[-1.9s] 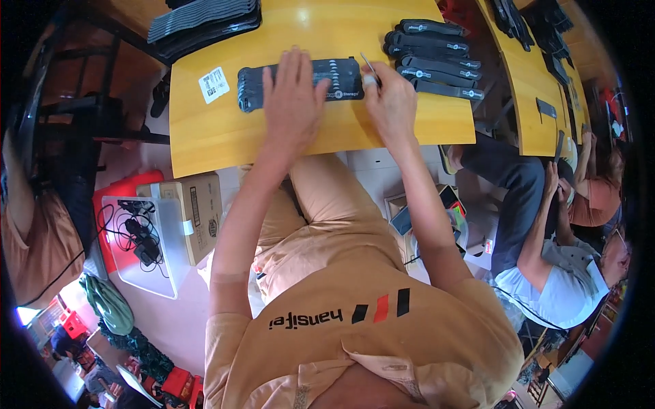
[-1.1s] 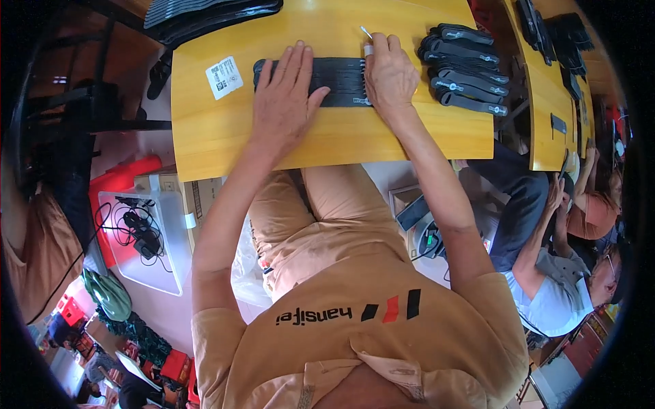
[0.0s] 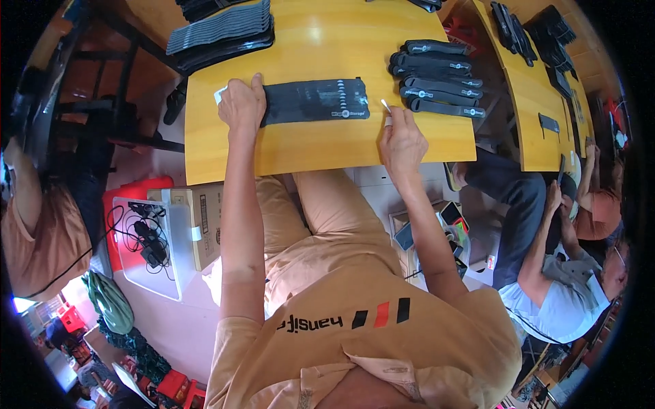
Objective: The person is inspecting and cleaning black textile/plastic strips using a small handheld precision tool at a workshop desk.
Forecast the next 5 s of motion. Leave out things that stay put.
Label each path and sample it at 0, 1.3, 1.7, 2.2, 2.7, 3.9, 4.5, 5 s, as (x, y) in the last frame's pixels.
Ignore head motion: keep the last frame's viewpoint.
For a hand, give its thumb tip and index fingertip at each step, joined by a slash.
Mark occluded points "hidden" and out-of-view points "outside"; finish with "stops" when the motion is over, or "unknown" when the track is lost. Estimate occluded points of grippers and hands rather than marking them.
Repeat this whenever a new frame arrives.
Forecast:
fanned stack of black strips: (305, 101) (226, 128) (251, 141) (283, 162) (285, 154) (277, 120) (221, 21) (228, 36)
left hand: (259, 75)/(243, 93) (142, 154)/(159, 174) (180, 163)/(196, 169) (212, 165)/(234, 161) (240, 176)/(240, 162) (227, 137)/(219, 123) (179, 29)/(171, 39) (189, 41)/(180, 40)
right hand: (391, 122)/(392, 114) (390, 125)/(392, 104) (390, 128)/(384, 96) (332, 139)/(329, 119) (339, 132)/(342, 128) (342, 94)/(342, 95) outside (273, 20)/(272, 8)

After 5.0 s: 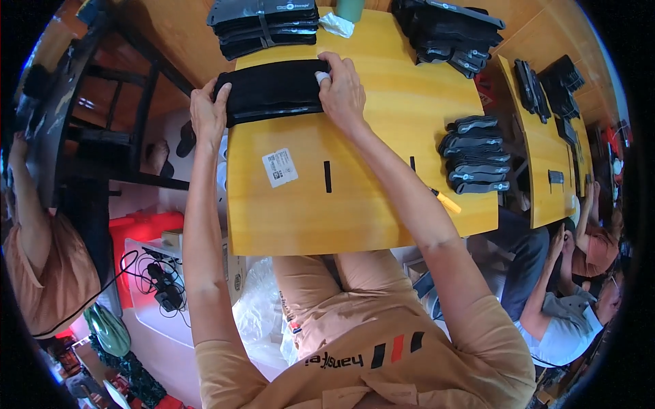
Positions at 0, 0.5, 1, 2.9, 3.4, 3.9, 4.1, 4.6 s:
left hand: (227, 83)/(213, 78) (223, 73)/(204, 69) (261, 77)/(255, 66) (305, 269)/(288, 259) (304, 269)/(287, 258) (310, 268)/(297, 255) (331, 289)/(326, 279) (456, 115)/(441, 99)
right hand: (327, 77)/(326, 63) (272, 63)/(271, 40) (280, 83)/(278, 63) unknown

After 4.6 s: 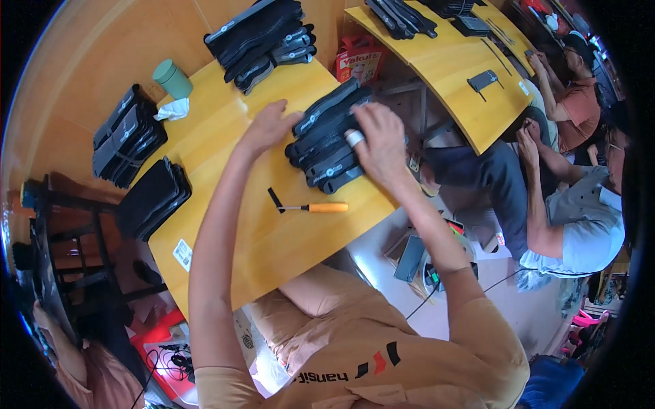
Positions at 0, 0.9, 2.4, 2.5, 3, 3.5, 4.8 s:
yellow-handled precision tool: (316, 208) (316, 208) (316, 208) (316, 208) (316, 208) (316, 208) (294, 307)
bundle of black strips with logo: (325, 104) (284, 62) (213, 313) (224, 305) (234, 303) (254, 301) (220, 306)
bundle of black strips with logo: hidden hidden (417, 196) (400, 147) (328, 140) (323, 155) (323, 155)
left hand: (301, 117)/(288, 108) (289, 97)/(283, 102) (235, 316)/(247, 312) (244, 315)/(256, 312) (250, 315)/(266, 309) (267, 313)/(287, 305) (255, 308)/(251, 291)
right hand: (359, 134)/(364, 114) (353, 147)/(358, 131) (400, 195)/(397, 187) (396, 169)/(392, 146) (352, 134)/(333, 114) (251, 287)/(240, 258) (313, 307)/(284, 297)

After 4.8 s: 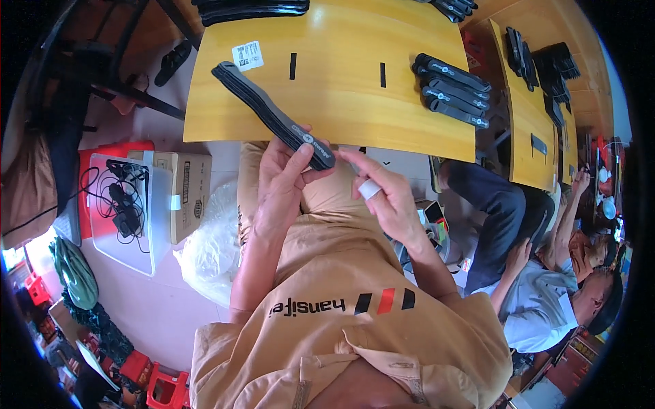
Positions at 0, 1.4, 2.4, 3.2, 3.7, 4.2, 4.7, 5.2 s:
yellow-handled precision tool: (353, 169) (366, 162) (364, 162) (368, 158) (368, 161) (399, 173) (386, 162) (387, 162)
bundle of black strips with logo: (273, 116) (281, 102) (300, 139) (284, 106) (305, 111) (327, 116) stops
left hand: (307, 145)/(307, 128) (339, 135)/(322, 116) (350, 150)/(335, 131) (334, 133)/(326, 118) (341, 138)/(338, 128) (354, 155)/(349, 134) (359, 157)/(350, 136) (363, 169)/(355, 141)
right hand: (367, 182)/(348, 152) (373, 181)/(359, 143) (367, 174)/(356, 139) (378, 171)/(361, 138) (378, 169)/(362, 142) (382, 177)/(378, 163) (369, 174)/(372, 166) (375, 175)/(376, 171)

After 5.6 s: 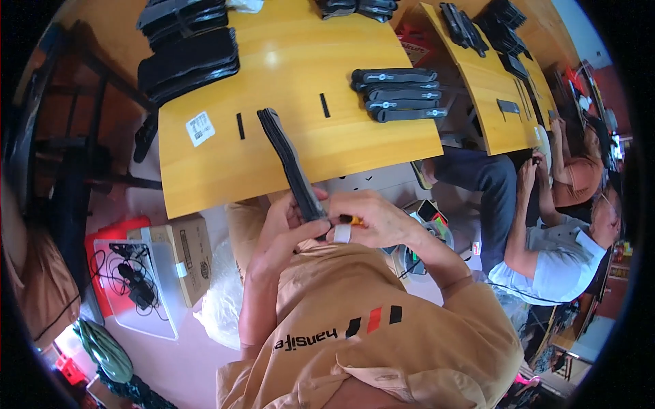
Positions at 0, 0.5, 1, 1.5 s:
yellow-handled precision tool: (350, 220) (347, 235) (341, 254) hidden
bundle of black strips with logo: (294, 175) (311, 190) (291, 196) (300, 213)
left hand: (324, 223)/(319, 194) (331, 244)/(330, 207) (324, 249)/(314, 209) (326, 268)/(323, 222)
right hand: (334, 229)/(338, 218) (337, 251)/(333, 255) (332, 266)/(334, 257) (331, 260)/(320, 270)

